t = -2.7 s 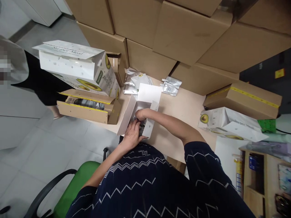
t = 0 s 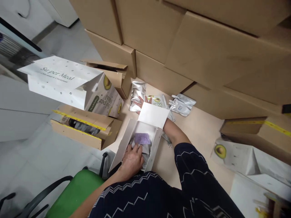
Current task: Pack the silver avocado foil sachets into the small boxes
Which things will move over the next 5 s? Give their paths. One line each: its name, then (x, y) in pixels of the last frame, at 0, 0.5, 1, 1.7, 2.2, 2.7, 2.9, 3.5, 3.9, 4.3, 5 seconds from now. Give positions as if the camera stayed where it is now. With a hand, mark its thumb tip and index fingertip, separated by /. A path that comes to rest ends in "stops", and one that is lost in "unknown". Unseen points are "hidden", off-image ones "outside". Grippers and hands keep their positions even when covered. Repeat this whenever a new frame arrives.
silver foil sachet: hidden (168, 119) (181, 129) (153, 127) (149, 137) (141, 132) hidden hidden hidden hidden hidden
silver spouted pouch: (166, 139) (166, 139) (166, 139) (166, 139) (166, 139) (166, 139) (166, 139) (166, 139) (178, 157) (174, 148) (175, 152)
avocado foil sachet: hidden (197, 128) (194, 134) stops
avocado foil sachet: hidden (204, 148) (208, 163) stops
left hand: (140, 156)/(142, 148) (141, 153)/(142, 149) (141, 153)/(142, 149) (142, 154)/(142, 149) (142, 154)/(142, 148) (144, 153)/(141, 143) (138, 148)/(140, 135) (139, 147)/(143, 144) (140, 147)/(142, 145) stops

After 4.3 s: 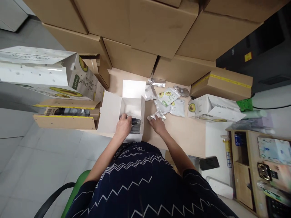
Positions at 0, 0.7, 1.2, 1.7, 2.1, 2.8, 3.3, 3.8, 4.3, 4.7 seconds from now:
silver spouted pouch: (158, 116) (159, 117) (163, 97) (129, 107) (128, 111) (134, 114) (134, 114) hidden hidden hidden
avocado foil sachet: (168, 97) (168, 97) (168, 97) (168, 97) (168, 97) (168, 97) (167, 95) (167, 91) (135, 96) (130, 105)
right hand: (152, 120)/(152, 120) (162, 113)/(163, 114) (169, 94)/(171, 94) (128, 106)/(128, 104) (129, 110)/(129, 111) (130, 103)/(128, 104) (163, 105)/(163, 97) (175, 91)/(172, 89) (146, 95)/(141, 95) (140, 101)/(136, 104)

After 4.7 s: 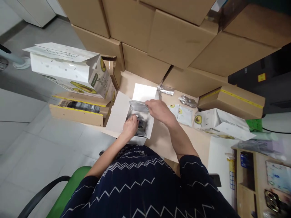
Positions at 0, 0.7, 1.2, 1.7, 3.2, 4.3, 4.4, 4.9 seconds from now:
avocado foil sachet: (139, 108) (137, 111) (143, 114) (141, 111) hidden hidden hidden hidden
silver foil sachet: (159, 95) (159, 95) (159, 95) (158, 96) (147, 100) (138, 111) (138, 108) (143, 113)
left hand: (137, 121)/(136, 120) (137, 120)/(137, 116) (137, 119)/(138, 112) (138, 120)/(138, 113) (138, 120)/(138, 114) (138, 120)/(137, 112) (138, 120)/(137, 111) (139, 120)/(137, 108)
right hand: (150, 106)/(146, 108) (142, 110)/(141, 112) (142, 106)/(140, 108) (156, 103)/(154, 97) (163, 102)/(157, 98) (140, 107)/(139, 108) (140, 106)/(139, 108) (161, 98)/(161, 96)

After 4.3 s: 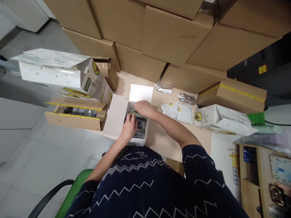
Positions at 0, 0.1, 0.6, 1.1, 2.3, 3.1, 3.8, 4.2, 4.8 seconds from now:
silver foil sachet: (135, 111) (135, 109) (141, 114) (141, 114) hidden hidden hidden hidden hidden
avocado foil sachet: (170, 110) (170, 110) (170, 110) (165, 113) (154, 92) (136, 107) (139, 109) (139, 109) hidden
avocado foil sachet: (185, 113) (185, 113) (185, 113) (185, 113) (185, 113) (185, 113) (185, 113) (184, 111) (171, 119)
right hand: (138, 107)/(137, 109) (138, 107)/(137, 108) (159, 98)/(159, 95) (159, 120)/(161, 116) (166, 96)/(162, 89) (142, 106)/(141, 106) (174, 109)/(175, 104) (179, 120)/(180, 113) (177, 115)/(175, 114)

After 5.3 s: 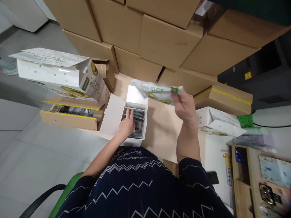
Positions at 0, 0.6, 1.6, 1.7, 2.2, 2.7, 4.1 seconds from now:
avocado foil sachet: (157, 92) (130, 106) (131, 109) (131, 110) (131, 111) (135, 110) hidden
left hand: (133, 122)/(133, 110) (134, 122)/(133, 112) (134, 123)/(133, 115) (134, 123)/(133, 116) (130, 135)/(133, 131) (114, 142)/(125, 132) (125, 124)/(127, 121)
right hand: (171, 94)/(164, 90) (135, 104)/(133, 104) (134, 109)/(134, 111) (135, 110)/(135, 111) (136, 108)/(136, 107) (146, 107)/(149, 97) (156, 124)/(153, 122)

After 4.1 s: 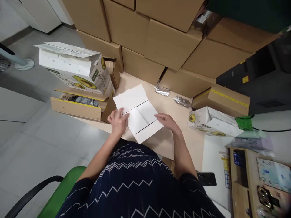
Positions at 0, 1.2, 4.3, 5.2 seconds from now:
avocado-print Super Meal box: hidden hidden (172, 123) (187, 144)
left hand: (127, 116)/(128, 113) (132, 127)/(116, 109) unknown
right hand: (156, 118)/(154, 116) (150, 116)/(152, 98) (211, 134)/(191, 125) (219, 134)/(224, 132)

